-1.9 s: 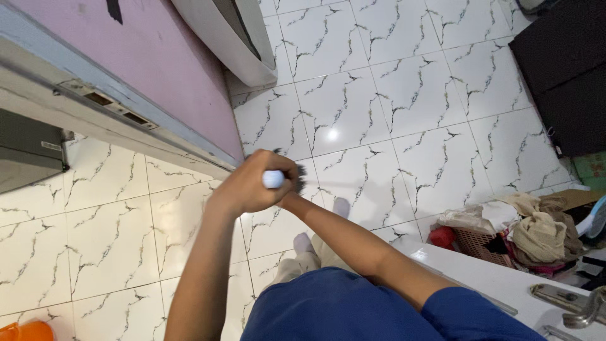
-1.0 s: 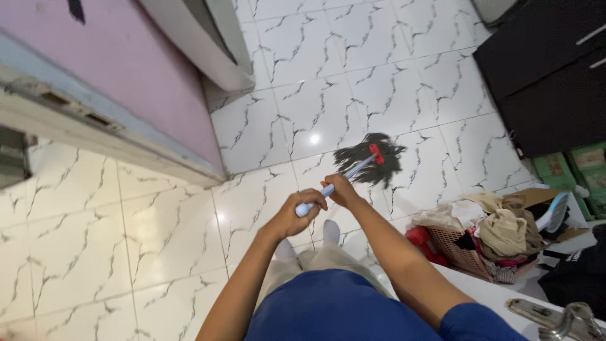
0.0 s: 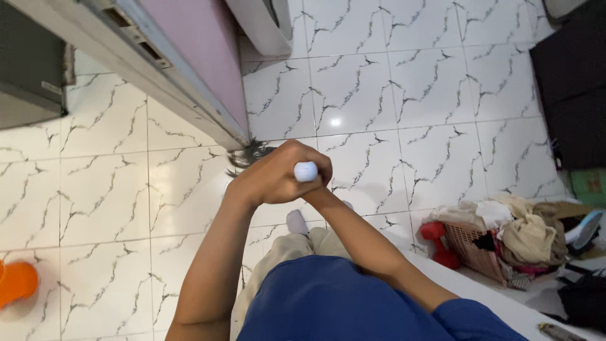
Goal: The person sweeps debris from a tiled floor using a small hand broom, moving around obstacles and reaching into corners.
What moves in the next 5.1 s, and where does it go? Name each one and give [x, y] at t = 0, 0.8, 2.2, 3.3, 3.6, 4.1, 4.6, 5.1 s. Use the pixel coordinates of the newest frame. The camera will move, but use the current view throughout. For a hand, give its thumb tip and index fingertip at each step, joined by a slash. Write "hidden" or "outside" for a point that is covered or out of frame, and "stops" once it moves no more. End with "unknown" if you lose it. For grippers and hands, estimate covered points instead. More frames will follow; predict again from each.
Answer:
string mop with pale blue handle: [289, 168] [358, 157] [356, 159] [371, 136] [425, 147] [449, 206] [378, 131] [356, 153]
left hand: [316, 186]/[321, 183] [327, 171]/[333, 171] [316, 167]/[322, 169] [360, 169]/[373, 168] [413, 170]/[423, 173] [439, 177]/[441, 187] [392, 107]/[390, 115] [347, 169]/[353, 178]
right hand: [268, 172]/[263, 168] [320, 158]/[325, 162] [316, 160]/[322, 164] [338, 143]/[348, 149] [388, 145]/[391, 158] [411, 181]/[408, 187] [345, 114]/[352, 107] [345, 151]/[345, 148]

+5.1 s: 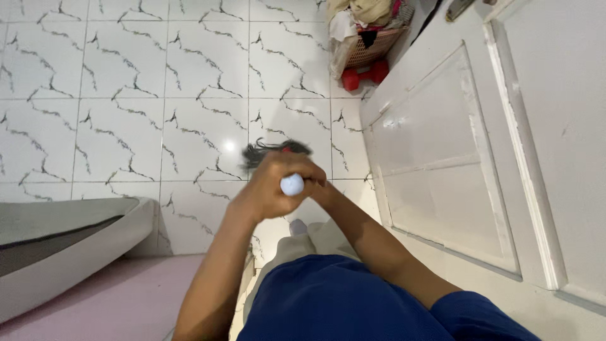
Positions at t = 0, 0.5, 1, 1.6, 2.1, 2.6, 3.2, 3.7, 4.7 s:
string mop with pale blue handle: [288, 166] [321, 141] [277, 157] [317, 129] [315, 154] [354, 134] [379, 191] [384, 199] [360, 224]
left hand: [310, 185]/[320, 180] [301, 191]/[311, 189] [293, 170]/[306, 165] [313, 180]/[323, 175] [316, 125]/[327, 133] [354, 185]/[362, 184] [396, 180]/[401, 189] [407, 239]/[417, 239] [381, 226]/[395, 228]
right hand: [281, 171]/[278, 170] [294, 156]/[303, 162] [269, 156]/[263, 156] [298, 149]/[308, 151] [301, 154]/[304, 159] [327, 144]/[340, 152] [361, 187]/[362, 192] [357, 201]/[359, 200] [333, 209]/[334, 211]

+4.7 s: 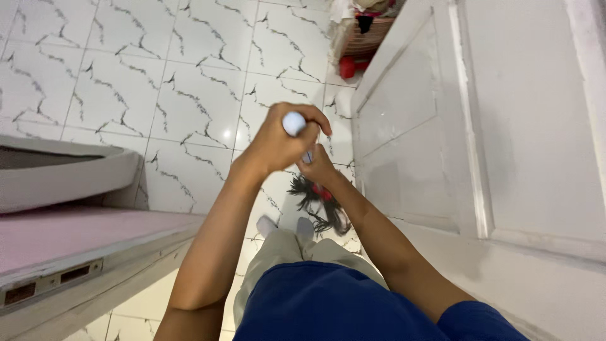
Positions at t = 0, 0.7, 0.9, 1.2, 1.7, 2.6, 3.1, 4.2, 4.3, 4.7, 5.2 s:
string mop with pale blue handle: [309, 158] [268, 132] [227, 150] [203, 153] [290, 178] [231, 205] [271, 209] [293, 235] [295, 236] [233, 241] [250, 300]
left hand: [310, 129]/[324, 136] [257, 165]/[265, 161] [225, 171]/[234, 166] [224, 194]/[237, 191] [248, 213]/[258, 215] [223, 252]/[232, 252] [226, 230]/[237, 232] [258, 262]/[270, 268] [259, 261]/[270, 267] [201, 267]/[215, 270] outside
right hand: [293, 156]/[296, 160] [257, 137]/[262, 143] [227, 153]/[224, 155] [208, 155]/[222, 166] [273, 177]/[281, 186] [236, 201]/[235, 200] [252, 199]/[255, 196] [277, 219]/[284, 222] [277, 225]/[284, 224] [216, 229]/[219, 214] [244, 271]/[240, 266]

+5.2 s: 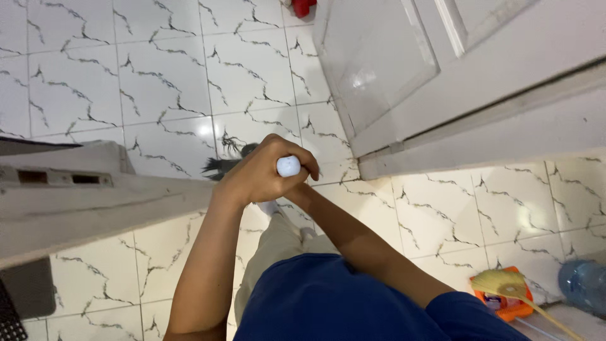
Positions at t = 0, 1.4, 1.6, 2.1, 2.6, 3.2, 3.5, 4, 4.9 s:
string mop with pale blue handle: [265, 167] [290, 222] [323, 216] [283, 228] [285, 224] [320, 192] [269, 211] [267, 209] [274, 217]
left hand: [302, 174]/[313, 175] [313, 244]/[323, 242] [321, 235]/[332, 232] [272, 253]/[283, 250] [311, 254]/[317, 251] [307, 230]/[315, 228] [287, 234]/[293, 229] [288, 244]/[293, 240] [294, 247]/[295, 240]
right hand: [253, 167]/[248, 165] [267, 216]/[264, 213] [307, 211]/[302, 201] [261, 220]/[264, 218] [261, 222]/[257, 218] [294, 192]/[299, 190] [246, 208]/[243, 208] [254, 206]/[251, 204] [246, 226]/[236, 211]

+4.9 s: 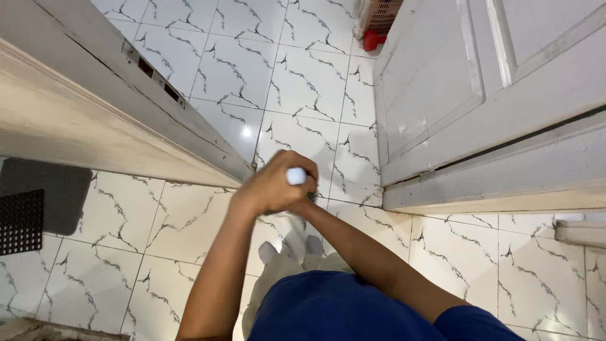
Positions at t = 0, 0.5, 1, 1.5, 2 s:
string mop with pale blue handle: [296, 179] [313, 193] [304, 214] [183, 299] outside
left hand: [310, 187]/[313, 186] [320, 197]/[330, 200] [281, 209]/[290, 214] [182, 335]/[186, 328] outside
right hand: [267, 190]/[263, 175] [304, 193]/[303, 186] [295, 207]/[294, 208] [197, 277]/[189, 284] outside

